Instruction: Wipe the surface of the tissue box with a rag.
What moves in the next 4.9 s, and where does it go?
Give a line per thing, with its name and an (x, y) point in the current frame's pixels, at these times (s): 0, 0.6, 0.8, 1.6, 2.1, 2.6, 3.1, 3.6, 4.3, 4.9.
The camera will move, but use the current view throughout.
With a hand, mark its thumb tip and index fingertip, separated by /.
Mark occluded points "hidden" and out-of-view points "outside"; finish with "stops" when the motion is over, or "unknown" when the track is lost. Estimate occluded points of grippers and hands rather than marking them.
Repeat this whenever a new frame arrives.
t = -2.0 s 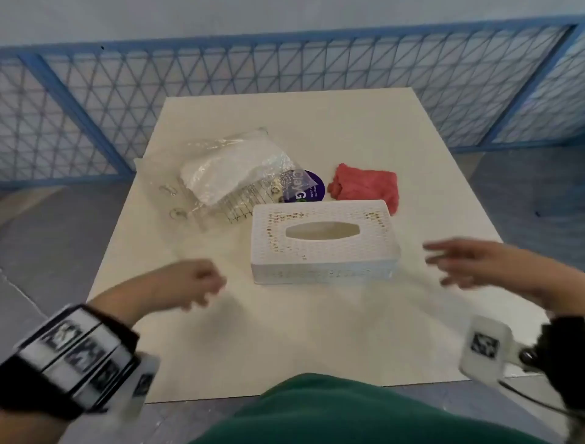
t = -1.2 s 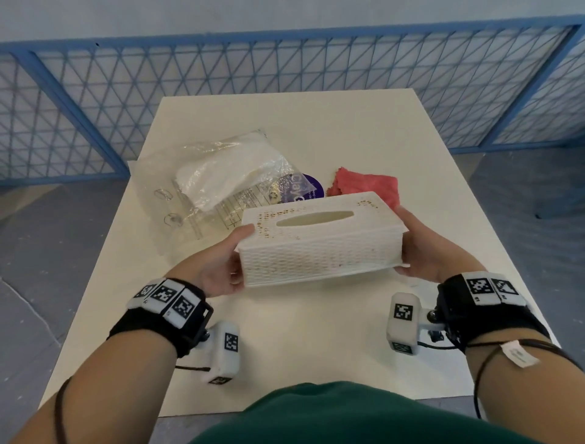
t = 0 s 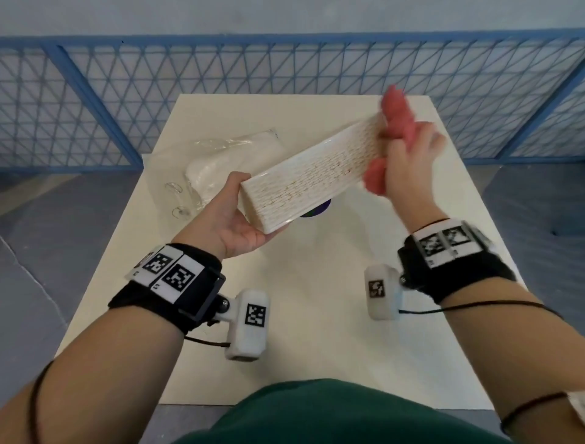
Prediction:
white woven-pattern tissue box: (315, 174) (331, 149) (322, 168) (314, 182) (260, 133) (279, 146) (268, 142) (253, 150) (304, 139) (308, 104)
red rag: (393, 133) (296, 176) (322, 163) (402, 202) (353, 183) (324, 150) (345, 152) (329, 176) (356, 232) (328, 197)
left hand: (263, 177)/(272, 192) (267, 177)/(285, 190) (272, 183)/(288, 200) (246, 170)/(257, 190) (301, 136)/(294, 154) (275, 138)/(293, 155) (286, 139)/(299, 155) (293, 139)/(313, 154) (279, 131)/(286, 156) (266, 136)/(290, 145)
right hand: (393, 147)/(401, 134) (306, 206)/(293, 170) (333, 194)/(323, 151) (401, 140)/(384, 138) (348, 148)/(353, 149) (324, 175)/(317, 167) (339, 172)/(342, 140) (320, 202)/(306, 190) (360, 151)/(342, 159) (328, 154)/(345, 148)

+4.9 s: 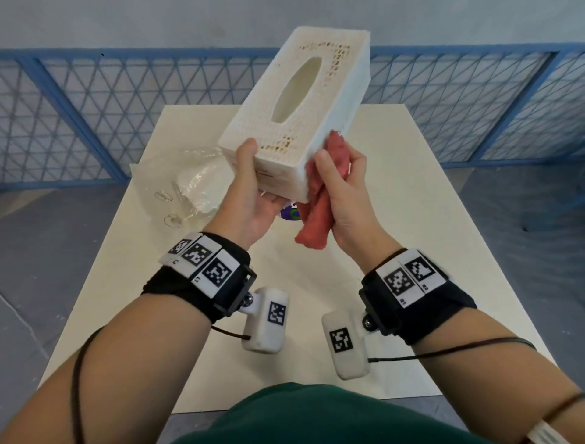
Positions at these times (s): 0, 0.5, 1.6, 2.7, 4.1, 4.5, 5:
white woven-pattern tissue box: (300, 110) (320, 146) (319, 135) (315, 151) (281, 136) (273, 123) (260, 126)
red rag: (321, 197) (363, 130) (304, 149) (305, 174) (385, 141) (314, 176) (317, 160)
left hand: (260, 140)/(283, 149) (250, 149)/(280, 168) (245, 147)/(278, 166) (242, 163)/(274, 190) (258, 137)/(280, 148) (250, 125)/(274, 141) (260, 127)/(273, 146)
right hand: (320, 155)/(334, 150) (358, 152)/(351, 131) (311, 172)/(298, 160) (316, 191)/(300, 184) (383, 140)/(389, 115) (316, 196)/(307, 180) (322, 180)/(307, 154)

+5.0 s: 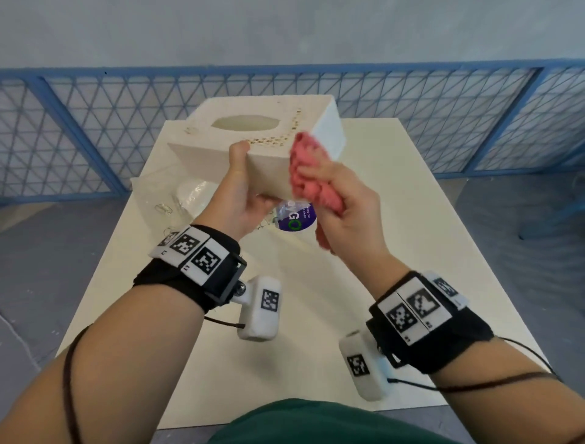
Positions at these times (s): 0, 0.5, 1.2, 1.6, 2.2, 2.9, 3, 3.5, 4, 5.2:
white woven-pattern tissue box: (258, 142) (249, 125) (266, 164) (251, 164) (306, 182) (317, 151) (306, 156) (314, 189) (319, 195) (281, 166)
red rag: (312, 174) (308, 194) (320, 176) (321, 211) (362, 202) (328, 228) (347, 216) (355, 168) (323, 180) (300, 186)
left hand: (257, 142)/(270, 160) (268, 160)/(234, 163) (276, 186)/(249, 187) (257, 184)/(229, 187) (280, 205)/(272, 188) (280, 186)/(270, 184) (272, 187)/(254, 187) (281, 208)/(263, 202) (280, 208)/(262, 204) (253, 174)/(246, 190)
right hand: (317, 192)/(302, 168) (309, 213)/(291, 189) (319, 191)/(313, 162) (331, 221)/(309, 203) (335, 180)/(335, 171) (342, 170)/(342, 182) (367, 176)/(367, 178) (329, 187)/(320, 144) (296, 203)/(287, 176) (304, 218)/(276, 186)

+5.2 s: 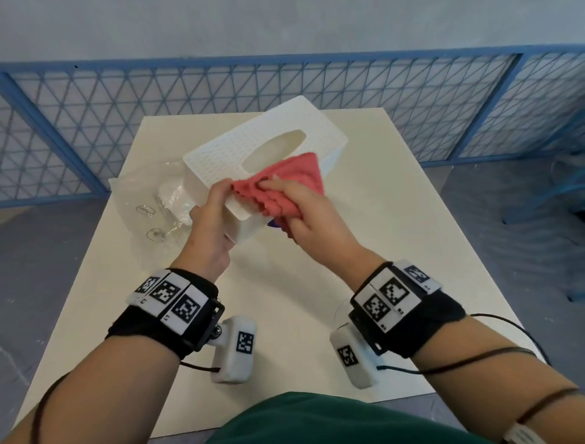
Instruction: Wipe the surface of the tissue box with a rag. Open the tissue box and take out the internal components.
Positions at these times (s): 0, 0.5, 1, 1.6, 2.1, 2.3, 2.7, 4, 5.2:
white woven-pattern tissue box: (265, 162) (244, 173) (260, 169) (316, 176) (317, 200) (318, 202) (318, 210) (302, 180) (296, 188)
red rag: (285, 183) (375, 261) (376, 235) (392, 232) stops
left hand: (236, 171)/(230, 188) (213, 185)/(197, 198) (230, 185)/(210, 191) (295, 256)/(280, 211) (302, 211)/(290, 186) (302, 216)/(294, 185) (308, 224)/(294, 169) (316, 225)/(322, 167) (301, 199)/(263, 182)
right hand: (292, 215)/(260, 184) (365, 232)/(399, 217) (369, 256)/(370, 230) (322, 177)/(322, 175) (310, 232)/(324, 187) (316, 234)/(323, 191) (314, 242)/(321, 195) (338, 183)/(367, 165) (314, 202)/(310, 181)

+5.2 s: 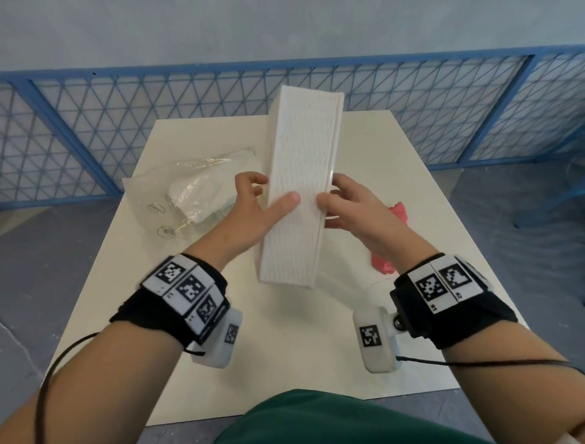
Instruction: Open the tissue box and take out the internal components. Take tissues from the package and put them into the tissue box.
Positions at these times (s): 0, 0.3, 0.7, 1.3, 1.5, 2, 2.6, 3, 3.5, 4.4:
white woven-pattern tissue box: (299, 185) (292, 196) (294, 202) (275, 214) (254, 225) (254, 247) (295, 204) (331, 226) (336, 230) (331, 225)
white tissue box base plate: hidden hidden hidden (321, 208) (311, 223) (343, 220) (333, 284) (333, 284) (333, 284) hidden
clear plastic tissue package: (187, 200) (187, 200) (187, 200) (187, 200) (187, 200) (187, 200) (187, 200) (187, 200) (187, 200) (137, 164)
stack of white tissues: (207, 189) (207, 189) (207, 189) (207, 189) (207, 189) (207, 189) (207, 189) (207, 189) (207, 189) (183, 171)
left hand: (303, 195)/(267, 179) (291, 208)/(256, 157) (291, 211)/(264, 159) (274, 212)/(256, 188) (252, 209)/(260, 205) (250, 223)/(219, 197) (256, 202)/(247, 196) (304, 240)/(301, 225) (290, 232)/(287, 226) (202, 227)/(207, 208)
right hand: (316, 199)/(313, 179) (315, 212)/(303, 189) (314, 219)/(306, 196) (329, 217)/(329, 178) (332, 221)/(330, 179) (375, 216)/(380, 195) (364, 199)/(345, 209) (362, 242)/(358, 230) (354, 232)/(376, 216) (229, 221)/(230, 220)

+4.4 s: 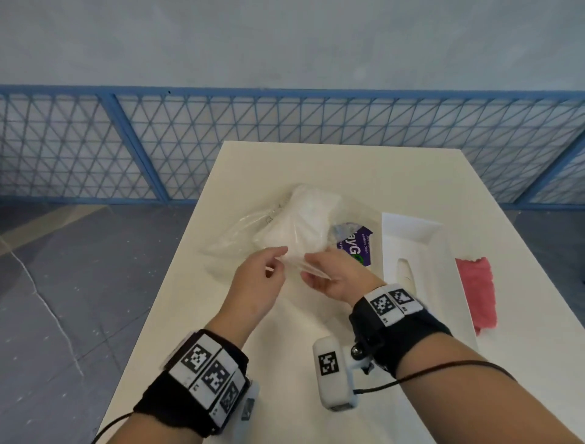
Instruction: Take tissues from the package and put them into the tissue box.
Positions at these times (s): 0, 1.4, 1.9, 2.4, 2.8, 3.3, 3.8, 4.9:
clear plastic tissue package: (292, 231) (342, 271) (350, 276) (330, 287) (330, 292) (331, 287) (327, 281) (356, 343)
stack of white tissues: (300, 222) (333, 254) (337, 256) (319, 260) (318, 257) (317, 259) (320, 270) (390, 327)
left hand: (284, 266)/(288, 246) (306, 301)/(309, 291) (312, 295)/(315, 243) (296, 343)/(310, 277) (293, 334)/(321, 287) (306, 356)/(308, 281) (311, 381)/(300, 287) (286, 358)/(294, 328)
right hand: (305, 260)/(306, 259) (392, 275)/(392, 275) (336, 295)/(331, 278) (354, 280)/(354, 280) (333, 274)/(334, 285) (314, 275)/(315, 278) (320, 281)/(321, 283) (418, 356)/(394, 321)

